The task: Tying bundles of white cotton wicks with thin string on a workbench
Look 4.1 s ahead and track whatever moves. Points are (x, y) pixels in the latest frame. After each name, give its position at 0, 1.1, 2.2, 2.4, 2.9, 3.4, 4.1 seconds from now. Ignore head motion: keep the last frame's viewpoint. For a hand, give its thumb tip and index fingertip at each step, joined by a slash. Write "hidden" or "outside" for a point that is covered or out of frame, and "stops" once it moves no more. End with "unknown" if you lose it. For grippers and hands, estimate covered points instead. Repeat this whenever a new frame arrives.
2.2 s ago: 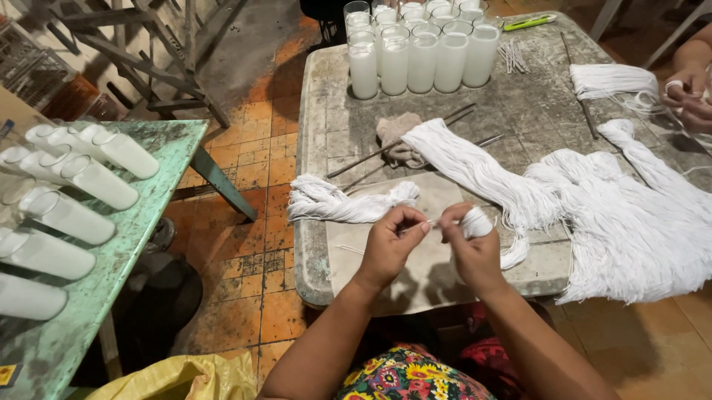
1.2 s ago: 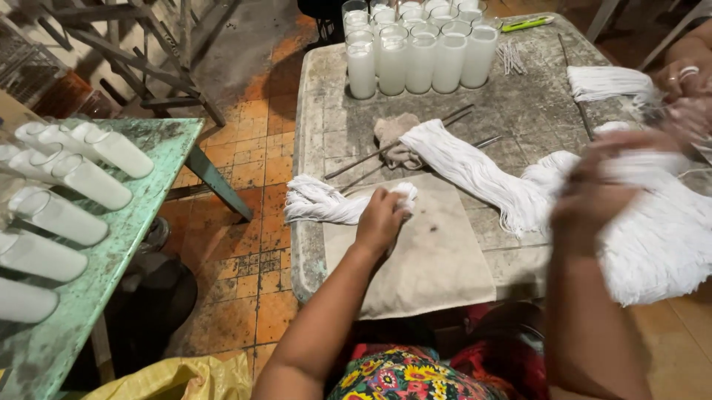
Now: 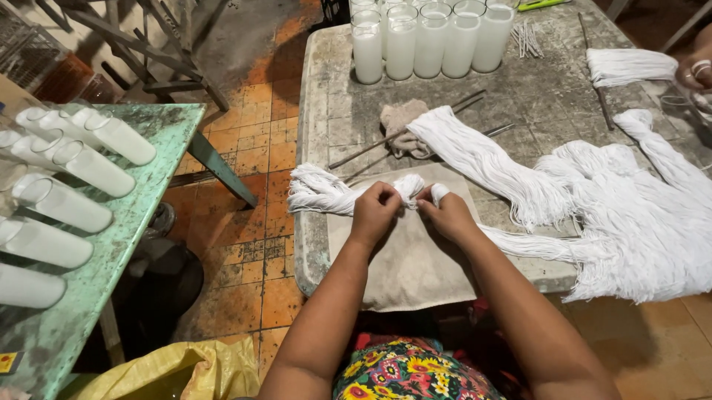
small bundle of white cotton wicks: (489, 236) (561, 177) (552, 248) (550, 250) (553, 248) (582, 214) (491, 233)
left hand: (401, 199)/(399, 198) (429, 196)/(431, 180) (379, 269)/(374, 263) (375, 261)/(370, 260) (367, 230)/(362, 231) (358, 231)/(354, 225) (439, 233)/(439, 226)
right hand: (417, 204)/(417, 198) (540, 182)/(540, 213) (556, 204)/(569, 211) (552, 207)/(563, 211) (554, 209)/(568, 206) (540, 206)/(560, 189) (452, 228)/(464, 204)

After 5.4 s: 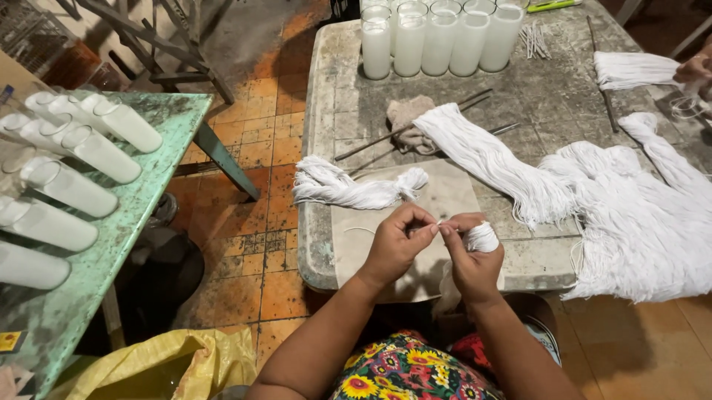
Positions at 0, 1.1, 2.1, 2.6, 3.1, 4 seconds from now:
small bundle of white cotton wicks: (481, 238) (655, 184) (624, 192) (500, 211) (545, 256) (547, 247)
left hand: (437, 229)/(435, 222) (409, 208)/(411, 195) (404, 207)/(402, 187) (462, 237)/(471, 215) (338, 230)/(337, 232) (345, 238)/(343, 241)
right hand: (442, 227)/(445, 225) (625, 196)/(630, 163) (658, 130)/(674, 141) (470, 223)/(467, 221) (543, 221)/(542, 228) (543, 212)/(539, 194)

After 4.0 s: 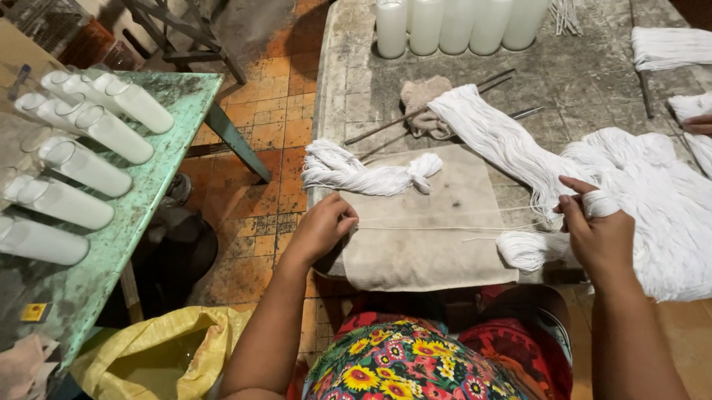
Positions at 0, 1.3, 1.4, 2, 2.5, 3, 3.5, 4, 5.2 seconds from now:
small bundle of white cotton wicks: (567, 236) (511, 246) (518, 247) (491, 224) (502, 224) (513, 217) (526, 233) (541, 154) (468, 200)
left hand: (355, 220)/(352, 223) (469, 231)/(468, 199) (464, 227)/(464, 210) (463, 230)/(463, 219) (462, 227)/(459, 219) (453, 219)/(451, 211) (462, 230)/(464, 226) (422, 196)/(426, 184) (415, 187)/(417, 172)
right hand: (565, 198)/(562, 179) (464, 226)/(470, 199) (467, 227)/(479, 198) (451, 231)/(447, 226) (467, 219)/(468, 216) (477, 211)/(474, 220) (510, 219)/(530, 170) (516, 164)/(515, 167) (435, 188)/(437, 192)

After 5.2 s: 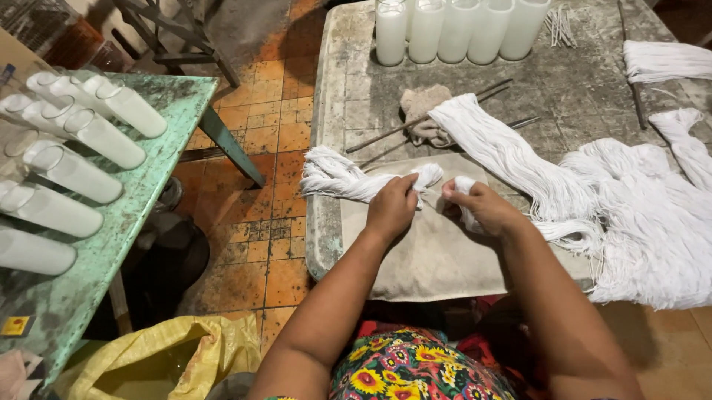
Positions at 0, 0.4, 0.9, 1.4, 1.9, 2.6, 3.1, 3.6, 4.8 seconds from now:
small bundle of white cotton wicks: (469, 206) (604, 195) (527, 209) (516, 216) (557, 251) (555, 254) (550, 257) (588, 254) (468, 245)
left hand: (416, 191)/(417, 176) (412, 193)/(417, 175) (479, 218)/(486, 187) (417, 214)/(415, 219) (354, 220)/(353, 219) (366, 220)/(365, 222) (356, 230)/(350, 228) (347, 224)/(346, 222) (472, 246)/(471, 235)
right hand: (436, 193)/(438, 196) (627, 152)/(609, 163) (494, 231)/(493, 217) (488, 228)/(490, 222) (562, 198)/(557, 206) (558, 199)/(573, 223) (543, 202)/(558, 226) (598, 211)/(587, 203) (453, 236)/(445, 234)

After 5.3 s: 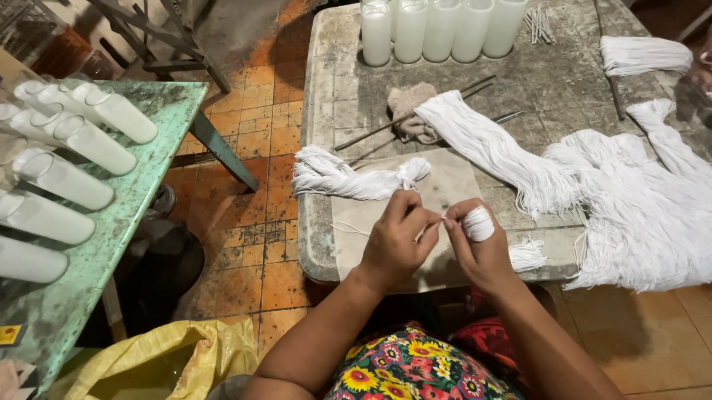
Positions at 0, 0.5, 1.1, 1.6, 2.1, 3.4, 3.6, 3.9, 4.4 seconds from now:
small bundle of white cotton wicks: (478, 224) (487, 223) (454, 245) (507, 225) (537, 150) (473, 173) (484, 212) (465, 164) (475, 181)
left hand: (436, 220)/(436, 217) (439, 222)/(438, 215) (451, 221)/(451, 214) (472, 253)/(479, 244) (403, 198)/(410, 192) (397, 189)/(400, 175) (395, 189)/(400, 179) (397, 191)/(402, 175) (403, 192)/(404, 174)
right hand: (446, 220)/(447, 218) (446, 220)/(448, 221) (431, 262)/(432, 259) (536, 189)/(542, 164) (505, 153)/(503, 145) (443, 190)/(440, 179) (424, 185)/(425, 176) (444, 176)/(445, 172) unknown

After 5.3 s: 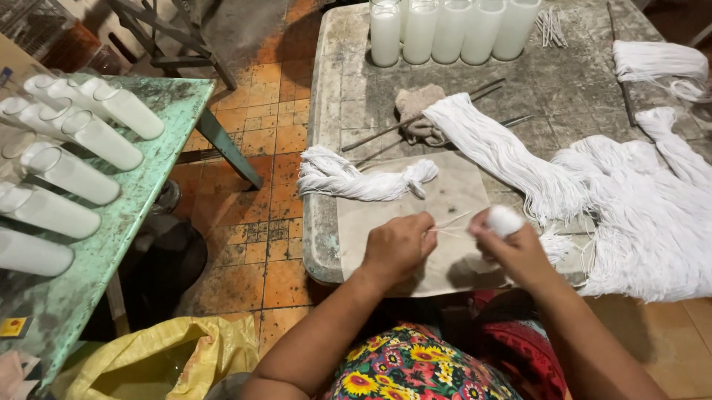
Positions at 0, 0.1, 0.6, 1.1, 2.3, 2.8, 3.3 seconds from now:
small bundle of white cotton wicks: (504, 221) (532, 219) (548, 242) (547, 244) (507, 221) (488, 227) (480, 225)
left hand: (434, 229)/(426, 228) (414, 227)/(410, 230) (344, 210)/(342, 210) (367, 217)/(364, 219) (391, 215)/(398, 207) (442, 225)/(441, 218) (438, 216)/(436, 210)
right hand: (472, 232)/(470, 230) (500, 218)/(498, 219) (557, 201)/(564, 207) (553, 202)/(558, 208) (479, 221)/(483, 214) (446, 223)/(444, 221) (446, 226)/(446, 225)

